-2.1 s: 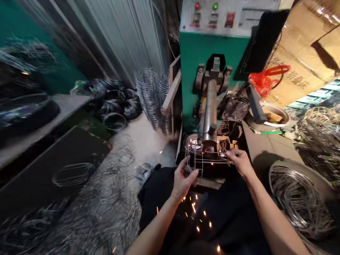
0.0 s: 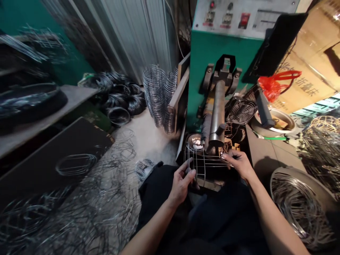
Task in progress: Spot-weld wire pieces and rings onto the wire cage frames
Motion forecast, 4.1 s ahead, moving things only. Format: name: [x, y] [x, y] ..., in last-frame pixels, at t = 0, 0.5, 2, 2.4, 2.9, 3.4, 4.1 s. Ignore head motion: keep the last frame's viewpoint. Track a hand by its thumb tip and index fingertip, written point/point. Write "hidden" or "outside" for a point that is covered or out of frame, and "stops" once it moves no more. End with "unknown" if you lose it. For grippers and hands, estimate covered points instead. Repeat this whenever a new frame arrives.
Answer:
wire cage frame: [204, 163] [205, 161] [206, 157] [207, 156] [210, 207] [206, 219] [208, 212]
left hand: [195, 171]/[191, 156] [197, 168]/[192, 155] [199, 157]/[195, 147] [200, 155]/[196, 146] [190, 209]/[193, 203] [198, 179]/[201, 172] [196, 162]/[199, 159]
right hand: [223, 155]/[232, 162] [225, 153]/[234, 161] [225, 151]/[231, 159] [225, 149]/[232, 157] [237, 179]/[236, 182] [226, 187]/[220, 178] [220, 165]/[215, 159]

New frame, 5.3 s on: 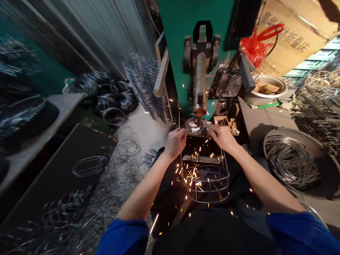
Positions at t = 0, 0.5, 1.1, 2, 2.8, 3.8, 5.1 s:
wire cage frame: [205, 172] [206, 172] [205, 168] [213, 174] hidden [196, 149] [186, 138]
left hand: [185, 133]/[189, 134] [186, 132]/[189, 135] [185, 134]/[188, 135] [201, 172]/[207, 176] unknown
right hand: [208, 130]/[203, 129] [208, 129]/[203, 128] [214, 131]/[215, 139] [230, 154]/[227, 151] [293, 214]/[297, 212] [225, 151]/[218, 148] [201, 132]/[197, 133]

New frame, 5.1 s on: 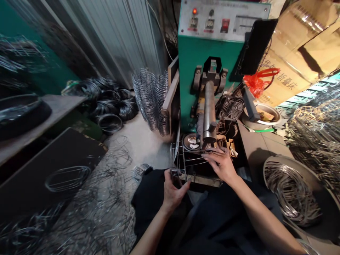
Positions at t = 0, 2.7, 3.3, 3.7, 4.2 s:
wire cage frame: [188, 159] [214, 176] hidden hidden hidden
left hand: [188, 179]/[177, 173] [198, 198]/[193, 200] [209, 182]/[208, 179] [208, 179]/[205, 176] [202, 170]/[199, 170]
right hand: [207, 157]/[202, 157] [304, 241]/outside [277, 196]/[279, 197] [277, 193]/[280, 195] [277, 192]/[279, 194]

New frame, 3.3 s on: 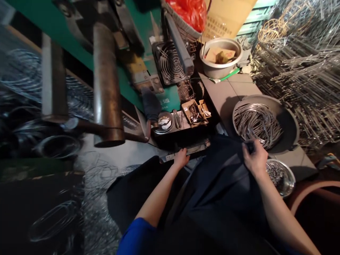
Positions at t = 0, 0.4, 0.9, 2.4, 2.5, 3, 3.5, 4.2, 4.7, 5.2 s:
wire cage frame: hidden hidden hidden [179, 190] [183, 194] [184, 200] [170, 186] [143, 168] [132, 164] [128, 161]
left hand: [188, 156]/[187, 153] [190, 150]/[187, 148] [183, 144]/[182, 145] [162, 172]/[163, 163] [169, 175]/[170, 165] [174, 200]/[165, 183] [161, 201]/[162, 179] [132, 189]/[137, 170] [119, 182]/[127, 163] [117, 177]/[125, 160]
right hand: [244, 145]/[246, 144] [244, 142]/[246, 142] [244, 141]/[246, 142] [236, 153]/[233, 148] [229, 166]/[224, 159] [200, 183]/[198, 183] [198, 180]/[193, 179] [165, 163]/[158, 163] [151, 156]/[146, 156] [148, 153]/[142, 154]

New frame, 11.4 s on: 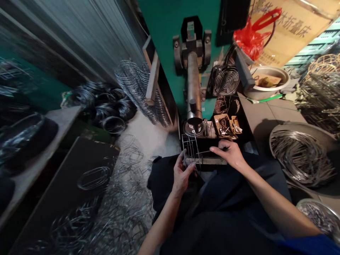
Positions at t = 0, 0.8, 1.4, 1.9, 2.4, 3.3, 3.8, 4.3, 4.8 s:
wire cage frame: [195, 149] [193, 139] [193, 134] [194, 134] [197, 134] [195, 141] [199, 149] [196, 147] [196, 144]
curved wire piece: [204, 152] [200, 137] [201, 134] [200, 131] hidden hidden hidden hidden hidden
curved wire piece: hidden hidden hidden hidden hidden [331, 151] [222, 141] [207, 140] [206, 137]
left hand: [195, 163]/[184, 149] [191, 148]/[181, 137] [191, 143]/[183, 133] [192, 140]/[185, 131] [197, 141]/[189, 134] [197, 153]/[184, 143] [192, 163]/[183, 151] [192, 160]/[184, 150] [192, 154]/[184, 145]
right hand: [211, 148]/[224, 153] [207, 134]/[220, 139] [208, 129]/[221, 134] [209, 126]/[221, 132] [264, 133]/[266, 132] outside/[328, 136] [245, 130]/[245, 139] [219, 136]/[233, 143] [218, 131]/[231, 138]

